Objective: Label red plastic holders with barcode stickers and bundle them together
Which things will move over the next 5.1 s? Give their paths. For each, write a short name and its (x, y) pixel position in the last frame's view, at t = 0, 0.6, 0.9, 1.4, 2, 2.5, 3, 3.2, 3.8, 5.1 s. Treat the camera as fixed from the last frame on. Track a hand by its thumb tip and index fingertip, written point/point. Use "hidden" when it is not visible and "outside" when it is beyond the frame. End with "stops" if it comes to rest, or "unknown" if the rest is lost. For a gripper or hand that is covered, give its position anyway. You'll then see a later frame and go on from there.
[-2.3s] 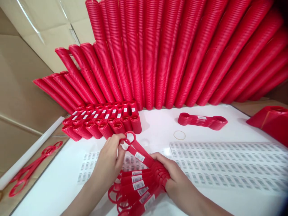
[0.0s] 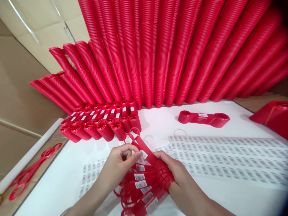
bunch of red plastic holders: (145, 179) (144, 180) (141, 185) (122, 181) (124, 179) (124, 179) (128, 181) (126, 182) (157, 195) (165, 196)
left hand: (141, 152)/(140, 159) (125, 146)/(126, 144) (117, 157)/(118, 160) (104, 161)/(103, 167) (124, 151)/(122, 159) (125, 152)/(123, 159) (128, 155)/(122, 143) (124, 153)/(122, 146) (138, 211)/(143, 183) (153, 208)/(152, 195)
right hand: (158, 174)/(146, 162) (155, 175)/(146, 162) (156, 178)/(143, 165) (144, 176)/(130, 171) (141, 174)/(128, 167) (140, 175)/(127, 167) (143, 178)/(126, 169) (142, 177)/(127, 171) (175, 181)/(163, 173) (181, 188)/(172, 187)

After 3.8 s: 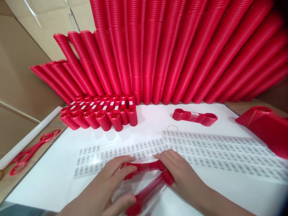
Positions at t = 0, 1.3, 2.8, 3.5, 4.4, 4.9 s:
bunch of red plastic holders: (146, 177) (153, 179) (191, 111) (166, 107) (168, 111) (168, 111)
stack of labeled red holders: (194, 118) (194, 118) (188, 118) (164, 113) (166, 116) (166, 116)
thin rubber band: (172, 129) (172, 129) (172, 129) (174, 125) (182, 112) (181, 114)
left hand: (129, 187)/(136, 166) (142, 188)/(142, 178) (180, 115)/(179, 112) (161, 102)/(159, 104) (158, 105)/(160, 108) (159, 105)/(160, 109)
right hand: (163, 168)/(154, 161) (168, 174)/(161, 173) (194, 115)/(195, 113) (177, 127)/(179, 129) (181, 114)/(182, 103) (177, 124)/(174, 112)

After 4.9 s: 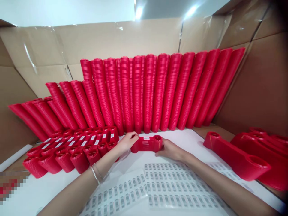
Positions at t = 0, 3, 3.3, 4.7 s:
bunch of red plastic holders: (147, 142) (114, 146) (113, 142) (110, 165)
stack of labeled red holders: (147, 147) (111, 155) (112, 151) outside
partly used barcode sticker sheet: (117, 195) (117, 195) (117, 195) (88, 215)
full barcode sticker sheet: (184, 185) (184, 185) (184, 185) outside
left hand: (138, 136)/(140, 139) (115, 154)/(116, 140) (112, 159)/(110, 143) outside
right hand: (156, 154)/(152, 142) (116, 157)/(115, 143) (118, 143)/(114, 134) outside/(229, 195)

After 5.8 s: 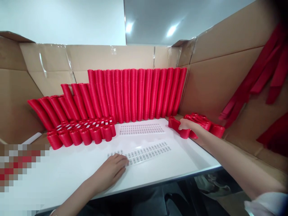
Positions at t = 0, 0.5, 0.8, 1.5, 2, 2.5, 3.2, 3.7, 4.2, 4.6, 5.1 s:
partly used barcode sticker sheet: (140, 155) (147, 163) (144, 165) stops
bunch of red plastic holders: (179, 125) (168, 135) (175, 137) (156, 134) (136, 134) (129, 132) (130, 130) (127, 122) (123, 136) (123, 141) (131, 129)
stack of unlabeled red holders: (178, 130) (168, 141) (175, 142) (156, 140) (136, 139) (129, 137) (130, 136) stops
left hand: (125, 167)/(132, 164) (124, 173)/(131, 175) (130, 150)/(134, 148) (130, 130)/(129, 128) (122, 126)/(122, 127) (123, 126)/(121, 128) (122, 137)/(121, 132) (121, 136)/(119, 131) (118, 129)/(117, 128) (115, 132)/(113, 128) (122, 140)/(120, 140)
right hand: (179, 127)/(181, 127) (175, 141)/(169, 138) (185, 143)/(178, 141) (161, 138)/(160, 137) (135, 137)/(137, 135) (127, 134)/(129, 133) (129, 133)/(131, 131) (129, 127)/(132, 126) (124, 141)/(124, 140) (130, 150)/(122, 148) (137, 141)/(133, 140)

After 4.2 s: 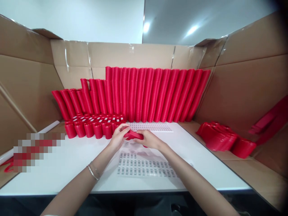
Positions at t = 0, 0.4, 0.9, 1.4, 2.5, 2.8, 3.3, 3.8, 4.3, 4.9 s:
bunch of red plastic holders: (134, 135) (133, 140) (142, 129) (137, 139) (134, 139) stops
left hand: (131, 127)/(129, 126) (128, 129)/(126, 125) (133, 139)/(131, 139) (125, 149)/(127, 150) (129, 140)/(128, 144) (131, 135)/(130, 140) (131, 136)/(131, 140) stops
right hand: (136, 140)/(136, 139) (142, 150)/(133, 147) (149, 143)/(145, 140) (144, 150)/(140, 148) stops

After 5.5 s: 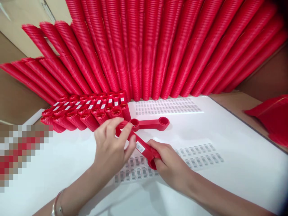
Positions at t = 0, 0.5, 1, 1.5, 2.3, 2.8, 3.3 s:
bunch of red plastic holders: (140, 145) (145, 136) (144, 147) (143, 149) (145, 154) (137, 154) (149, 148)
left hand: (131, 133)/(130, 125) (120, 136)/(125, 135) (128, 149)/(129, 156) (138, 143)/(135, 152) (142, 142)/(136, 138) (120, 137)/(124, 128) (129, 144)/(122, 151)
right hand: (157, 160)/(152, 160) (163, 150)/(152, 145) (163, 158)/(154, 156) (161, 159)/(150, 158) (159, 163)/(150, 161) unknown

